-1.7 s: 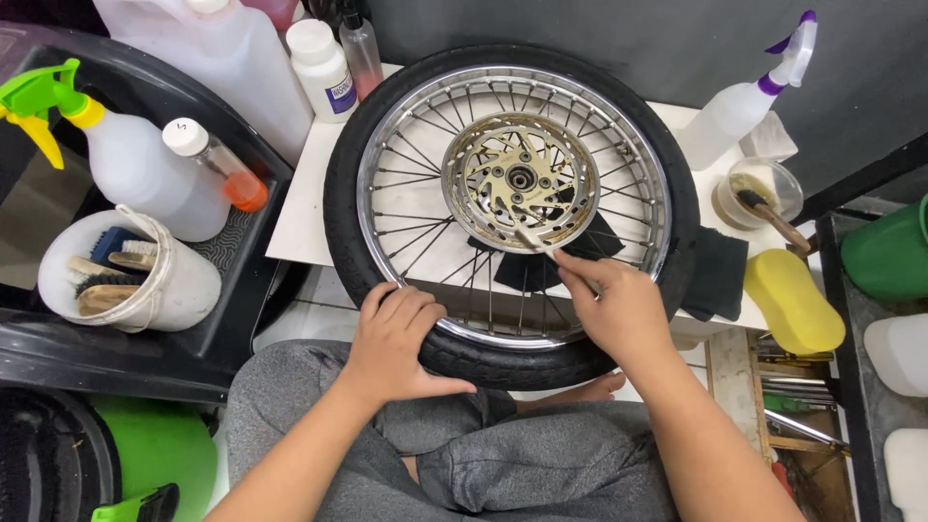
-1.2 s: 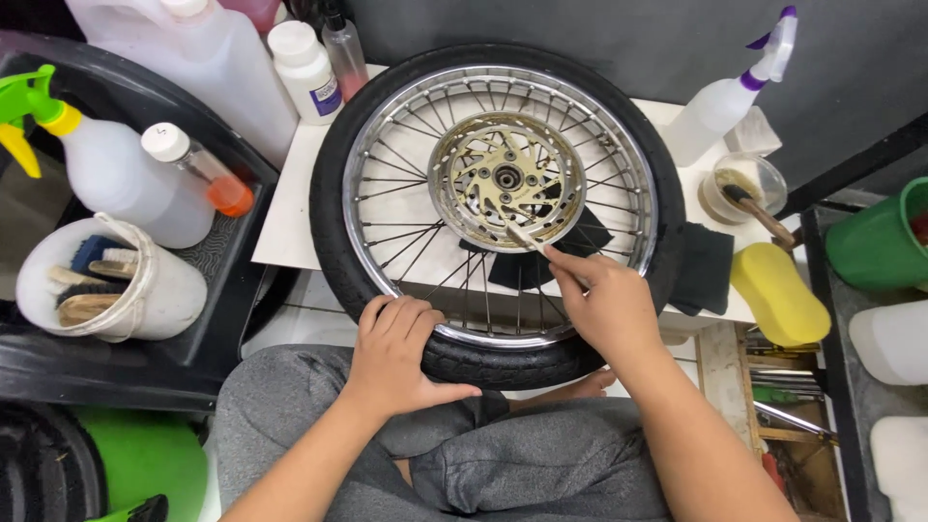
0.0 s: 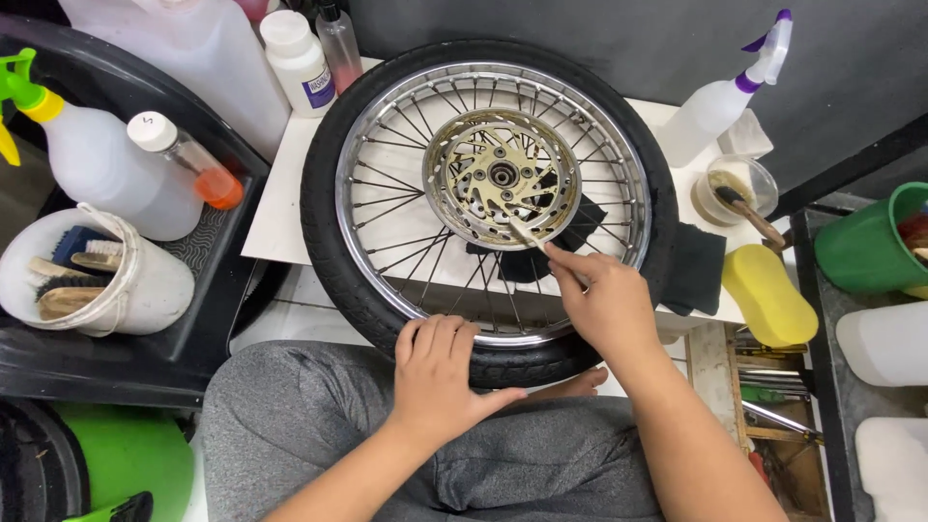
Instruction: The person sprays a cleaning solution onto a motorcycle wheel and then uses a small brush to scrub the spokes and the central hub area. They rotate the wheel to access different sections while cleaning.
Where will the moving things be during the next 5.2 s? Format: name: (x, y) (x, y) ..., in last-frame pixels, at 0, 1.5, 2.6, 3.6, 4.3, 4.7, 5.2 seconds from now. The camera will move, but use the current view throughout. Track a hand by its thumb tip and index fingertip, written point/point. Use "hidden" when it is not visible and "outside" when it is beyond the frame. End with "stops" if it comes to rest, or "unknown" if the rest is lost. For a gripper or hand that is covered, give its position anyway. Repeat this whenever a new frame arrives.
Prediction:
small white scrubbing brush: (535, 241) (531, 243) (528, 245) (526, 246) (528, 244) (531, 240) (513, 247)
left hand: (527, 393)/(474, 328) (512, 390)/(465, 333) (480, 389)/(443, 326) (504, 387)/(469, 315) (482, 384)/(437, 325) (475, 389)/(449, 319) (478, 385)/(437, 324)
right hand: (556, 269)/(546, 248) (551, 266)/(544, 252) (548, 266)/(543, 251) (547, 276)/(537, 255) (546, 268)/(541, 255) (551, 262)/(546, 249) (532, 275)/(527, 262)

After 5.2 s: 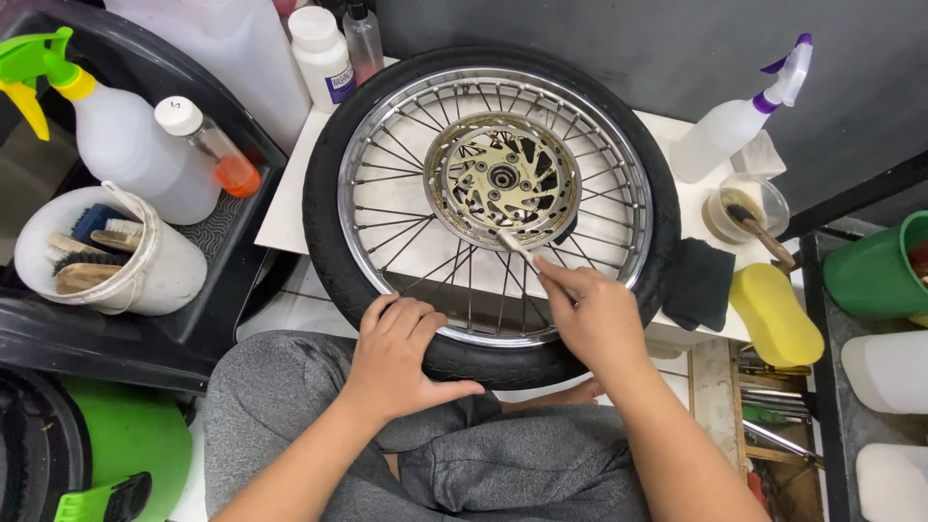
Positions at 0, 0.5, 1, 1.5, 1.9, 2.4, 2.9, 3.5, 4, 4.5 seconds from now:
spoked motorcycle wheel: (493, 212) (492, 213) (492, 212) (492, 212) (486, 208) (472, 201) (482, 206) stops
small white scrubbing brush: (525, 252) (529, 249) (526, 247) (526, 250) (550, 235) (519, 211) (518, 214) (523, 213) (515, 221) (528, 231)
left hand: (483, 387)/(446, 324) (501, 395)/(461, 331) (485, 378)/(449, 330) (350, 231)/(284, 194) (356, 212)/(310, 197) (346, 210)/(303, 193) (333, 221)/(303, 198) stops
right hand: (543, 281)/(538, 267) (549, 276)/(543, 262) (547, 274)/(542, 259) (545, 273)/(540, 257) (573, 260)/(566, 243) (535, 238)/(528, 223) (534, 241)/(527, 224) (534, 241)/(527, 226) (532, 249)/(524, 236) (549, 259)/(543, 243)

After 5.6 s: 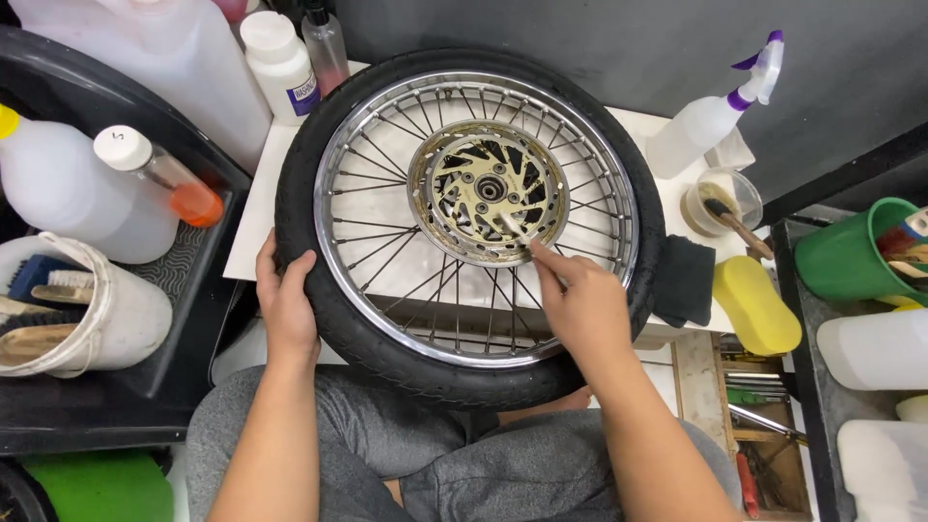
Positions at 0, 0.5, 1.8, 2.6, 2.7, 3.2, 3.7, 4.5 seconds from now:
small white scrubbing brush: (525, 236) (534, 242) (540, 216) (541, 216) (538, 216) (546, 200) (552, 192) (540, 179)
right hand: (539, 264)/(533, 248) (549, 270)/(542, 253) (557, 250)/(549, 231) (559, 247)/(553, 228) (557, 243)/(549, 224) (559, 228)/(552, 211) (566, 220)/(560, 202) (551, 201)/(546, 188)

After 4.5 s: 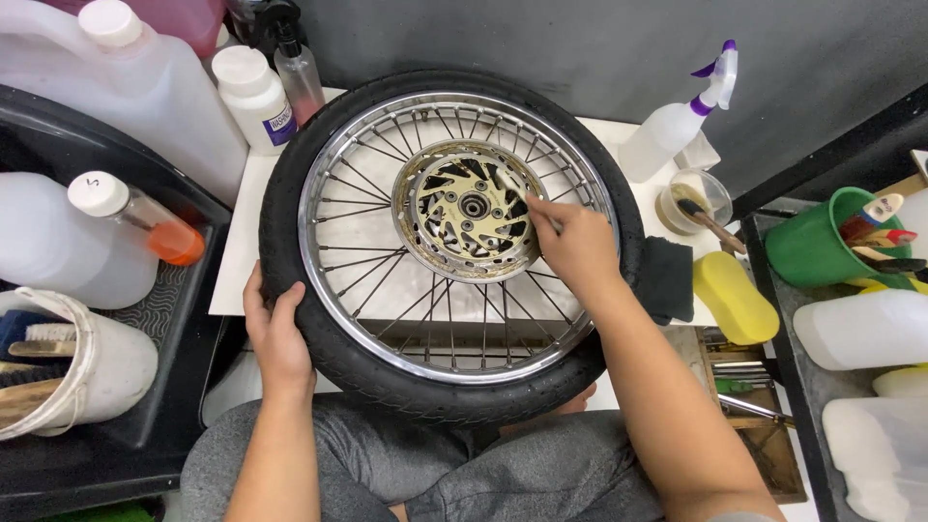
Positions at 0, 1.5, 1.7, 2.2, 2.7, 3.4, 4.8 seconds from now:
small white scrubbing brush: (522, 193) (519, 198) (516, 201) (508, 202) (493, 208) (501, 192) (510, 190)
left hand: (298, 281)/(264, 259) (301, 279)/(263, 259) (298, 281)/(261, 258) (300, 280)/(263, 260) (301, 280)/(266, 259) (300, 282)/(262, 260) (318, 288)/(254, 255)
right hand: (535, 214)/(528, 201) (531, 219)/(525, 204) (527, 225)/(521, 212) (526, 229)/(517, 211) (509, 233)/(499, 218) (516, 217)/(509, 200) (528, 213)/(517, 199)

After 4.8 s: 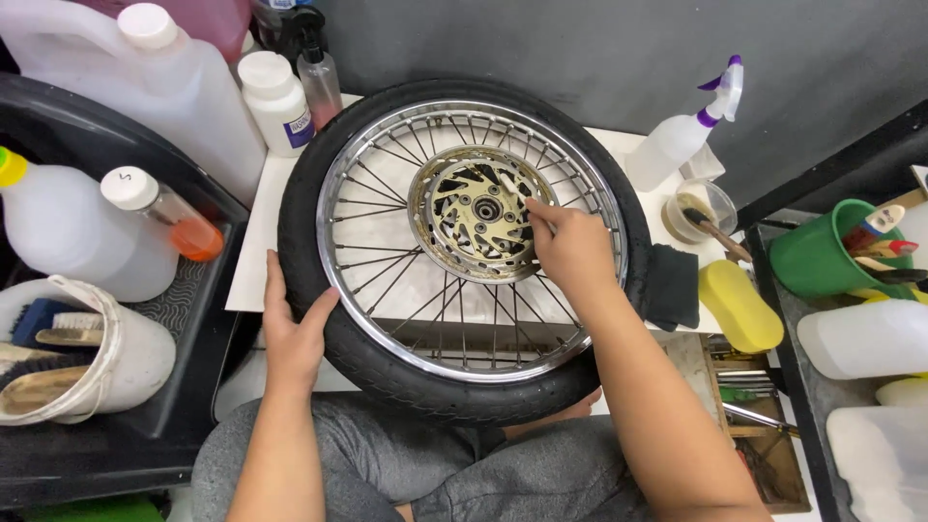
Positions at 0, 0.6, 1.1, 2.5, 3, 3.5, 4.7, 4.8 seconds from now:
small white scrubbing brush: (522, 196) (513, 184) (506, 178) (501, 193) (487, 172) (474, 173) (451, 185) (460, 176)
right hand: (539, 218)/(529, 204) (529, 207)/(521, 196) (520, 200)/(514, 189) (510, 213)/(507, 197) (503, 196)/(495, 181) (487, 196)/(480, 183) (467, 208)/(457, 194) (479, 200)/(470, 186)

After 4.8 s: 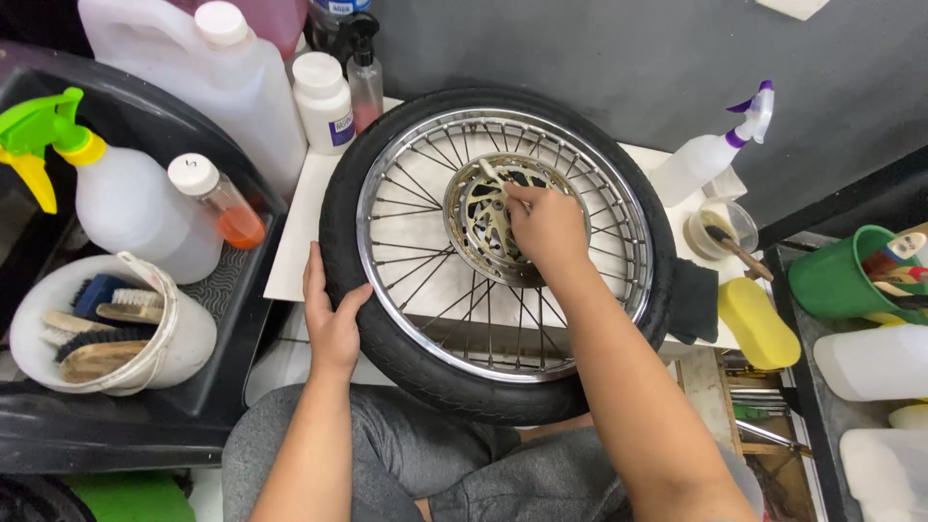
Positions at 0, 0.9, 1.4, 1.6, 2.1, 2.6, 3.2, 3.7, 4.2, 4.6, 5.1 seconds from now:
small white scrubbing brush: (499, 180) (532, 204) (522, 212) (526, 218) (510, 211) (496, 211) (507, 215) (517, 213) (501, 223) (514, 229) (511, 231)
right hand: (516, 204)/(507, 190) (544, 226)/(536, 212) (529, 239)/(521, 228) (532, 247)/(523, 236) (520, 236)/(514, 219) (505, 238)/(498, 221) (518, 240)/(510, 225) (524, 242)/(517, 230) (515, 251)/(506, 234) (528, 252)/(521, 240) (526, 259)/(516, 244)

